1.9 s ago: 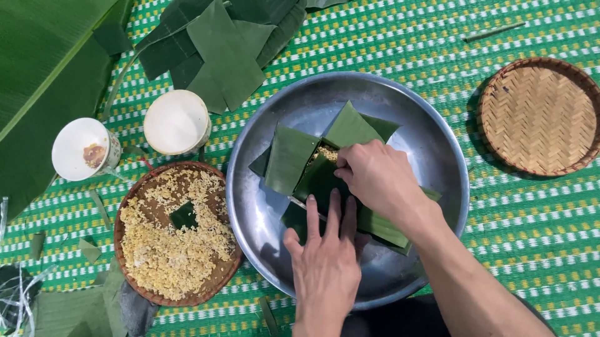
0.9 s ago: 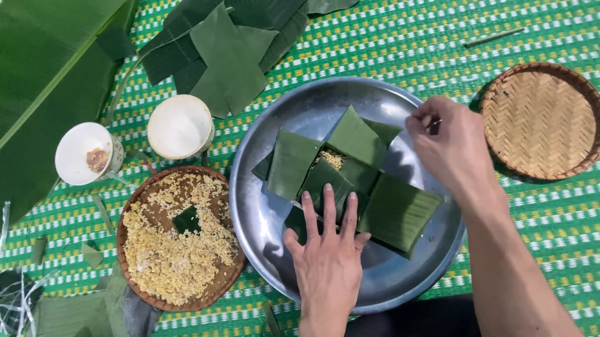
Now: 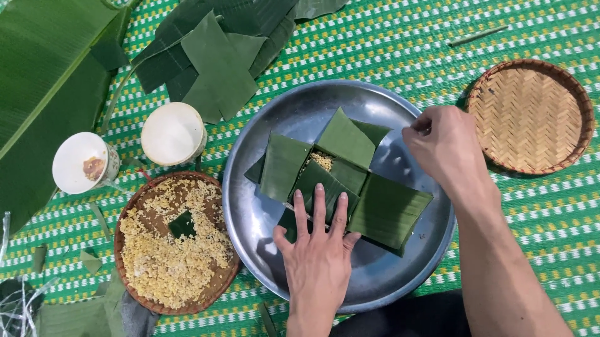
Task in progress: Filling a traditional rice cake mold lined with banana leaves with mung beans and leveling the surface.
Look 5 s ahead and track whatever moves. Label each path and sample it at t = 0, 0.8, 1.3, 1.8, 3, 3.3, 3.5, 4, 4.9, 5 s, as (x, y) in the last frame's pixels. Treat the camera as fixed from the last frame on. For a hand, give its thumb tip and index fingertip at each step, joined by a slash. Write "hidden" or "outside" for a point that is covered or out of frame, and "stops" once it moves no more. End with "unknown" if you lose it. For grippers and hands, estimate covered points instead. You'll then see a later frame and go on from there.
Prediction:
round metal tray: (339, 197) (338, 199) (347, 205) (350, 211) (343, 210) (346, 204) (343, 208) (345, 214) stops
square cake mold lined with banana leaves: (328, 187) (328, 189) (335, 194) (342, 201) (338, 194) (343, 191) (341, 194) (345, 201) stops
left hand: (357, 233)/(342, 197) (298, 270)/(293, 276) (344, 225)/(326, 222) (286, 300)/(248, 283) (253, 278)/(235, 257) (241, 248)/(225, 226) (243, 261)/(229, 239) (343, 183)/(331, 152) (344, 195)/(336, 177) (347, 192)/(335, 172)
right hand: (411, 135)/(417, 137) (441, 144)/(436, 141) (435, 133)/(434, 133) (427, 125)/(423, 122) (428, 125)/(421, 119) (457, 160)/(458, 149) (448, 142)/(441, 137) (458, 137)/(451, 133) (446, 134)/(440, 132) (446, 136)/(440, 134)

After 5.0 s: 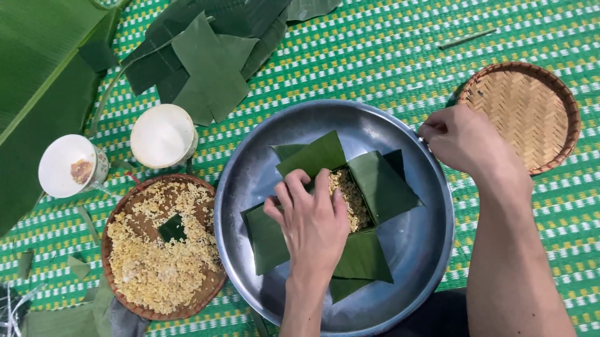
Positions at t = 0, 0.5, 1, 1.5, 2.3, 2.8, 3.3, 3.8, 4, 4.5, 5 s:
left hand: (337, 195)/(326, 175) (335, 196)/(328, 179) (347, 193)/(343, 176) (311, 284)/(323, 242) (328, 228)/(319, 209) (340, 236)/(332, 211) (385, 260)/(373, 240) (380, 256)/(367, 226) (379, 253)/(370, 224) (378, 260)/(367, 229) (376, 257)/(363, 225)
right hand: (435, 139)/(429, 136) (425, 134)/(429, 135) (424, 133)/(431, 136) (424, 130)/(427, 130) (379, 199)/(349, 188) (366, 190)/(373, 184) (368, 189)/(360, 176) (358, 182)/(359, 174) (363, 185)/(357, 174) (361, 185)/(352, 172) (357, 184)/(354, 174)

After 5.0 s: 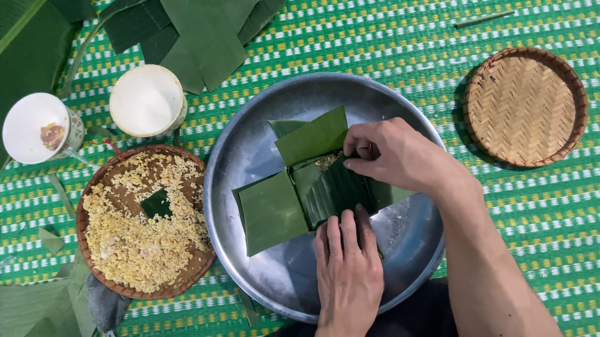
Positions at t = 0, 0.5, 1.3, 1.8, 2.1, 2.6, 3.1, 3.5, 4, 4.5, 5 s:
round metal tray: (325, 198) (325, 198) (325, 198) (325, 198) (325, 198) (329, 198) (332, 200) (332, 195) (334, 195) (339, 190) (331, 170)
square cake mold lined with banana leaves: (331, 188) (331, 189) (331, 188) (330, 188) (331, 189) (331, 188) (332, 192) (333, 189) (332, 191) (337, 187) (330, 171)
left hand: (370, 246)/(359, 212) (369, 243)/(356, 207) (377, 234)/(361, 201) (373, 242)/(363, 212) (372, 242)/(363, 213) (337, 240)/(324, 217) (259, 296)/(228, 280) (230, 271)/(221, 259) (232, 264)/(217, 252) (233, 254)/(217, 232) (227, 242)/(214, 218)
right hand: (356, 169)/(353, 158) (354, 160)/(355, 154) (357, 164)/(359, 157) (356, 151)/(362, 147) (369, 131)/(370, 121) (418, 111)/(409, 98) (434, 124)/(418, 109) (434, 136)/(432, 118) (429, 105)/(420, 92) (446, 128)/(445, 121) (464, 121)/(446, 99)

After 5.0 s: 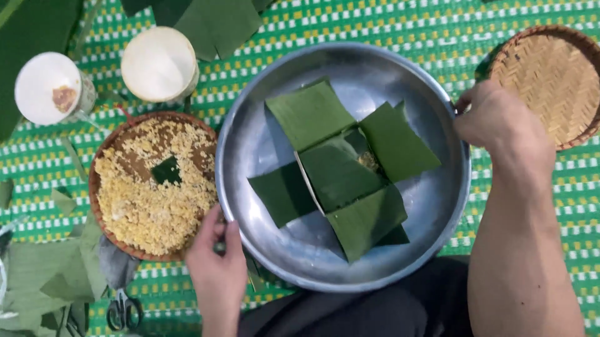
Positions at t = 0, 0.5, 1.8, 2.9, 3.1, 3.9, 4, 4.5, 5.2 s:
round metal tray: (343, 168) (335, 165) (357, 182) stops
square cake mold lined with banana leaves: (342, 168) (340, 167) (347, 191) stops
left hand: (234, 230)/(222, 205) (238, 229)/(228, 203) (336, 257)/(317, 243) (339, 220)/(323, 197) (347, 226)/(325, 195) (377, 252)/(370, 214) (376, 254)/(369, 215) (363, 249)/(354, 212) (370, 237)/(367, 203)
right hand: (478, 132)/(461, 108) (451, 104)/(450, 97) (425, 87)/(421, 79) (365, 182)/(351, 158) (367, 182)/(347, 158) (364, 178)/(349, 165) stops

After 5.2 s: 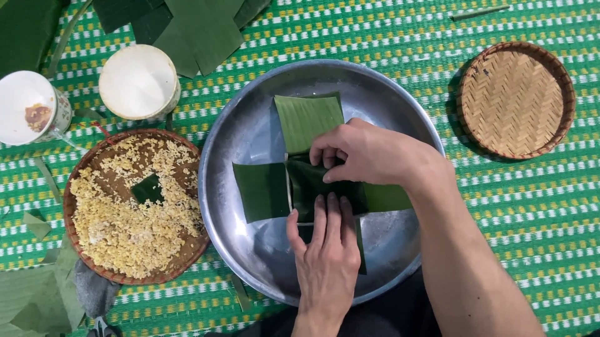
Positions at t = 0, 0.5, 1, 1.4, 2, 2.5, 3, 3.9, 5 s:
left hand: (346, 237)/(340, 202) (333, 235)/(327, 210) (320, 241)/(319, 212) (330, 240)/(277, 210) (325, 229)/(318, 211) (325, 215)/(322, 211) (308, 216)/(307, 212) (310, 211)/(307, 208) (312, 245)/(313, 227)
right hand: (335, 181)/(319, 166) (335, 179)/(318, 164) (333, 179)/(317, 163) (328, 200)/(316, 188) (332, 165)/(325, 163) (335, 160)/(327, 157) (345, 208)/(332, 208) (347, 206)/(341, 207) (350, 221)/(350, 216)

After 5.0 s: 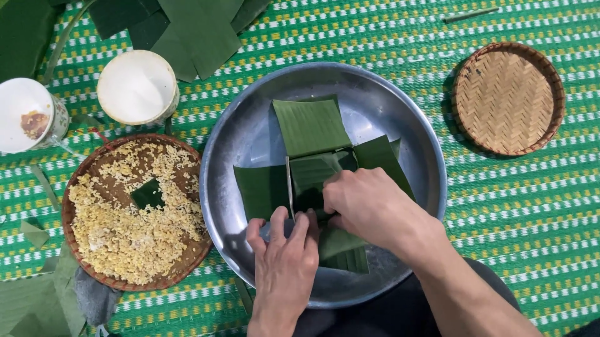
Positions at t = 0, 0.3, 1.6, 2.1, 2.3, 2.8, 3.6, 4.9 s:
left hand: (308, 246)/(309, 228) (308, 243)/(309, 232) (328, 246)/(325, 238) (329, 243)/(328, 235) (331, 242)/(331, 230) (322, 237)/(319, 220) (310, 242)/(307, 224) (72, 313)/(70, 312)
right hand: (346, 222)/(345, 217) (346, 224)/(348, 223) (359, 217)/(361, 221) (360, 217)/(355, 218) (358, 217)/(352, 219) (366, 213)/(361, 210) (331, 220)/(334, 222) (318, 202)/(314, 209)

